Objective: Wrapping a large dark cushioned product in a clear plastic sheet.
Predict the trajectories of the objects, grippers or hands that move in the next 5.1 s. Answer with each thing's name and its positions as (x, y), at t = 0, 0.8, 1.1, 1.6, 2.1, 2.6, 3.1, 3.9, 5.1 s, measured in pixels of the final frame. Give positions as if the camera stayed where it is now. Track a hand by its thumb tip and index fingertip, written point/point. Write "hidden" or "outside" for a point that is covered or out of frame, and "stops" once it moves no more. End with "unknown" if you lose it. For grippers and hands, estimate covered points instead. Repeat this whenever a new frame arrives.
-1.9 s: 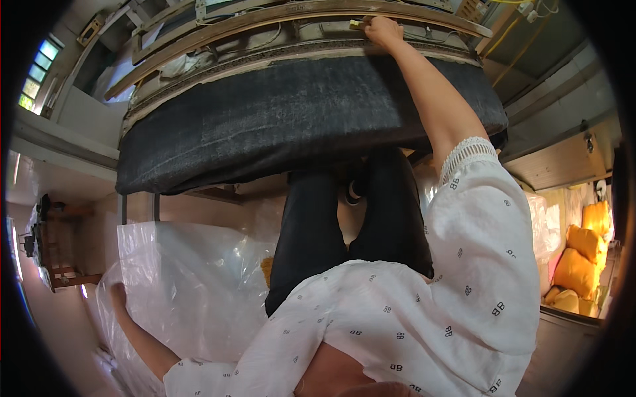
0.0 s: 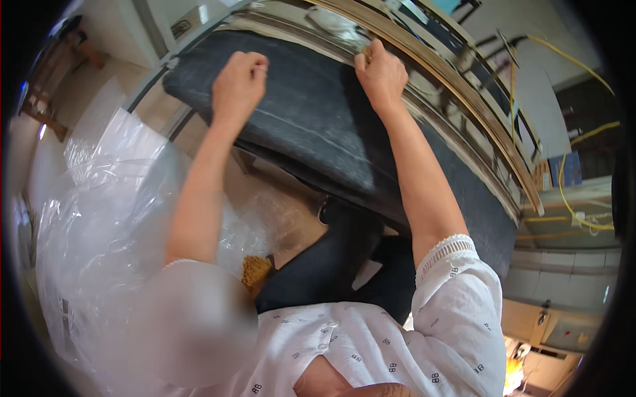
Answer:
small yellow brush: (366, 51) (388, 65) (505, 178) (512, 195) (482, 140) stops
large clear plastic sheet: hidden hidden hidden hidden hidden (432, 328) (404, 313) (404, 321) (455, 356)
left hand: (258, 63)/(257, 61) (248, 61)/(246, 57) (235, 64)/(233, 57) (232, 58)/(230, 52) (241, 60)/(240, 56) (241, 51)/(235, 42) (421, 139)/(424, 121) (461, 228)/(465, 229) (452, 326)/(475, 300)
right hand: (365, 55)/(374, 56) (384, 72)/(392, 69) (499, 180)/(501, 178) (508, 193)/(509, 197) (479, 149)/(479, 149) (443, 294)/(442, 295) (415, 301)/(412, 307) (411, 327)/(409, 329) (471, 318)/(467, 317)

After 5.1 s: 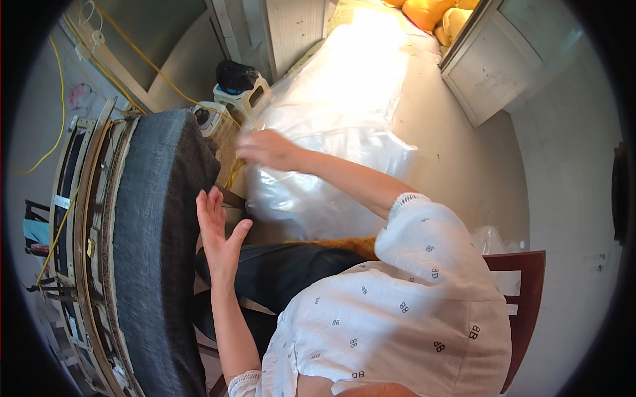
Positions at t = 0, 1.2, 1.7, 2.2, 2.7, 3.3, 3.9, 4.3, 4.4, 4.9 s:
large clear plastic sheet: (318, 144) (189, 321) (185, 332) (184, 323) (209, 284) (201, 253) (196, 316) outside stops
left hand: (248, 219)/(206, 190) outside outside outside outside outside outside outside outside outside
right hand: (247, 152)/(252, 152) (169, 114)/(163, 100) (146, 87)/(145, 75) (157, 100)/(167, 89) (132, 150)/(132, 137) (140, 127)/(140, 118) (102, 226)/(103, 219) outside outside outside

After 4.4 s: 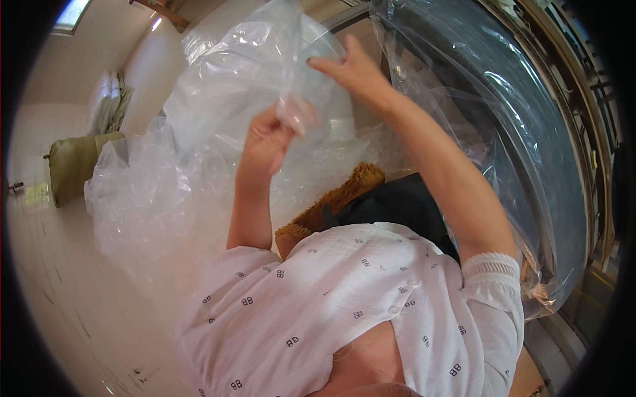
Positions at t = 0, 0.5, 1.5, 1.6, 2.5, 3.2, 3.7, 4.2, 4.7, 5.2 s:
large clear plastic sheet: (502, 159) (502, 159) (502, 159) (502, 159) (502, 159) (502, 159) (502, 159) (552, 138) (537, 135) (540, 170)
large clear plastic sheet: (258, 89) (274, 105) (441, 132) (499, 160) (489, 231) (476, 173) (471, 172) (470, 160) (463, 158) (473, 173)
left hand: (288, 124)/(299, 117) (345, 187)/(357, 180) (468, 362)/(495, 361) (534, 333)/(558, 325) (572, 240)/(580, 235) outside (414, 22)/(399, 17) outside outside outside
right hand: (334, 56)/(339, 44) (325, 64)/(322, 71) (530, 205)/(525, 181) (561, 305)/(563, 292) (570, 278)/(578, 271) (578, 282)/(575, 282) (564, 277)/(564, 281) (564, 280)/(566, 279) (538, 317)/(541, 314) (535, 322)/(533, 321)

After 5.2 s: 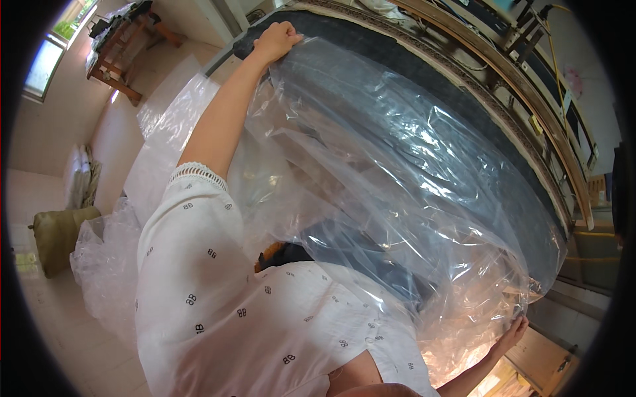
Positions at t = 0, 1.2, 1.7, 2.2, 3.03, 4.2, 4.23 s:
large clear plastic sheet: (412, 189) (408, 169) (401, 159) (400, 167) (435, 207) (437, 189) (431, 185)
large clear plastic sheet: (393, 198) (381, 172) (380, 164) (378, 167) (446, 213) (446, 200) (440, 196)
left hand: (299, 40)/(291, 36) (278, 29)/(279, 30) (274, 25)/(274, 26) (269, 29)/(273, 28) (252, 21)/(250, 19) outside outside/(270, 1)
right hand: (521, 318)/(518, 317) (538, 312)/(535, 312) (535, 313)/(536, 312) (536, 313)/(534, 313) (555, 272)/(557, 270) (587, 235)/(586, 231) (577, 230)/(575, 227)

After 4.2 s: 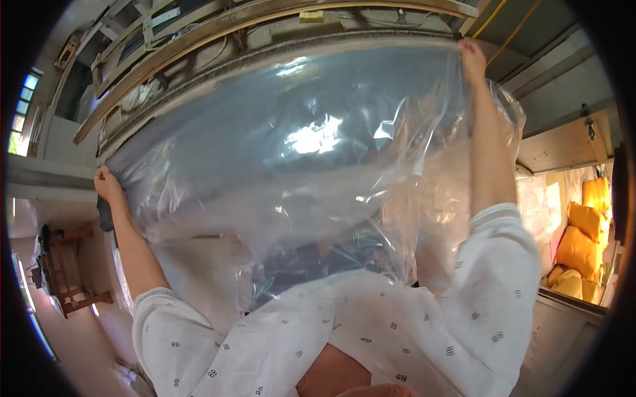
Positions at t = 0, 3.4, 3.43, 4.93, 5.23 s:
large clear plastic sheet: (303, 159) (409, 202) (409, 199) (323, 164) (366, 166)
large clear plastic sheet: (303, 169) (418, 217) (418, 213) (283, 223) (387, 247)
left hand: (96, 164)/(97, 165) (115, 150)/(113, 151) (109, 156)/(106, 158) (112, 153)/(110, 154) (112, 151)/(110, 153)
right hand: (471, 37)/(467, 36) (588, 161)/(594, 159) unknown

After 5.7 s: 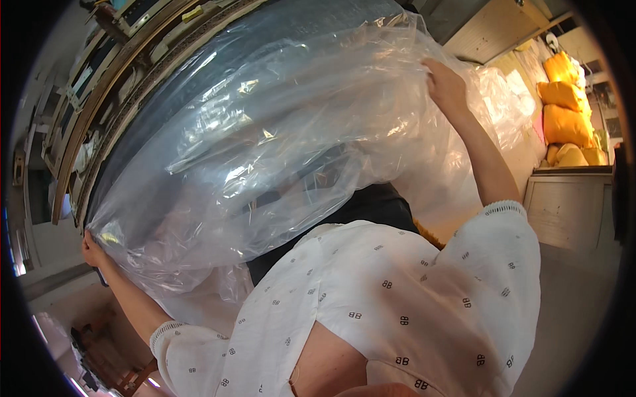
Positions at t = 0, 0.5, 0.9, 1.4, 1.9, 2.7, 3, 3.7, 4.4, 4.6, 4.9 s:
large clear plastic sheet: (268, 114) (247, 135) (247, 135) (274, 125) (265, 126) (254, 122) (266, 132) (236, 130) (233, 119) (235, 116) (231, 121)
large clear plastic sheet: (278, 154) (263, 178) (271, 172) (281, 138) (270, 160) (255, 135) (263, 143) (239, 138) (235, 127) (237, 123) (232, 129)
left hand: (85, 231)/(86, 235) (83, 228)/(83, 235) (81, 235)/(82, 242) (86, 238)/(87, 242) (84, 234)/(85, 238) (85, 294)/(85, 288) (108, 319)/(107, 313) (79, 227)/(80, 226) (75, 229)/(77, 227) (74, 234)/(76, 231) (73, 234)/(77, 234)
right hand: (428, 78)/(426, 66) (390, 102)/(390, 94) (406, 109)/(407, 101) outside (384, 45)/(387, 36) outside outside outside outside outside outside

